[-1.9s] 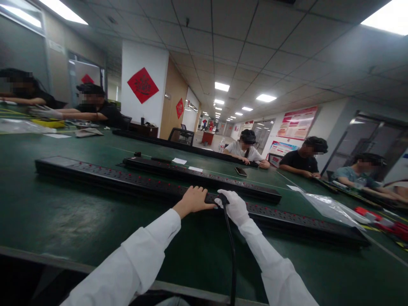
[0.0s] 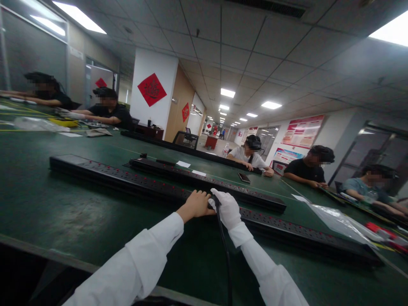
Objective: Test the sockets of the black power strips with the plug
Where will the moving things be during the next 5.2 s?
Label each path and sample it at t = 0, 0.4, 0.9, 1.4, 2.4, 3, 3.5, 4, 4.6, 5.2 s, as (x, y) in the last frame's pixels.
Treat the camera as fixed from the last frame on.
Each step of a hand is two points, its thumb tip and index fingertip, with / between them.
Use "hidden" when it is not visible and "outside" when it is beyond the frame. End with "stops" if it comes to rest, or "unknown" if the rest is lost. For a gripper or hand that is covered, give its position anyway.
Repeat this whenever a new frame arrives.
black plug with cable: (215, 200) (215, 200) (214, 201) (215, 201) (216, 203) (225, 203) (221, 204) stops
left hand: (216, 210)/(210, 197) (216, 210)/(210, 197) (216, 211)/(211, 197) (215, 213)/(212, 196) (212, 210)/(202, 198) (222, 214)/(210, 201) stops
right hand: (213, 199)/(212, 189) (213, 200)/(212, 191) (213, 200)/(212, 192) (214, 204)/(215, 191) (214, 205)/(222, 190) (221, 205)/(228, 194) (220, 202)/(218, 196) stops

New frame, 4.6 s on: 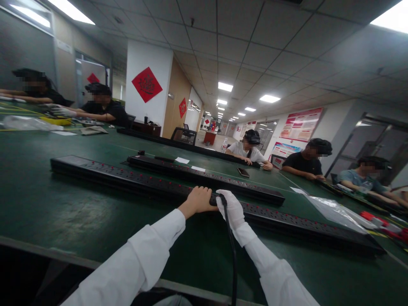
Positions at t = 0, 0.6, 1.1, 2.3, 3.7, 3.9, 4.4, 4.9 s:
left hand: (219, 209)/(210, 197) (219, 208)/(210, 197) (220, 207)/(210, 196) (220, 207)/(209, 197) (216, 209)/(215, 190) (216, 208)/(216, 190) (215, 206)/(213, 188) (214, 206)/(210, 189)

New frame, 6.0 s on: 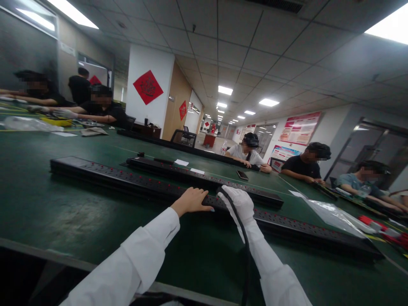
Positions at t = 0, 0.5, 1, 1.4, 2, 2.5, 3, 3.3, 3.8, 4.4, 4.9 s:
black plug with cable: (221, 191) (211, 195) (211, 193) (208, 196) (209, 197) (211, 196) (210, 197) (208, 197) (209, 198) (213, 197) (218, 199)
right hand: (224, 193)/(224, 186) (214, 195)/(213, 189) (211, 194)/(212, 189) (210, 194)/(211, 193) (211, 200)/(211, 193) (210, 198)/(213, 188) (208, 196)/(210, 191) (208, 196)/(209, 190) (207, 195)/(209, 193) (211, 197)/(213, 195) (216, 197)/(216, 196)

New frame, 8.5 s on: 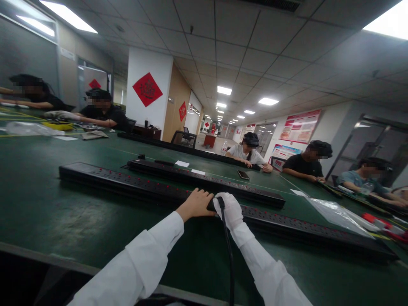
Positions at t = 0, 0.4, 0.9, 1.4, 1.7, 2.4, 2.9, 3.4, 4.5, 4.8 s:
black plug with cable: (219, 201) (219, 202) (219, 201) (218, 202) (219, 203) (219, 202) (220, 203) (221, 201) (225, 192) (214, 198)
right hand: (216, 200)/(217, 198) (217, 200)/(217, 197) (217, 201)/(217, 197) (217, 201)/(217, 197) (217, 201)/(217, 197) (217, 201)/(217, 196) (217, 203)/(218, 195) (221, 205)/(219, 194) (224, 195)/(224, 182) (216, 200)/(213, 189)

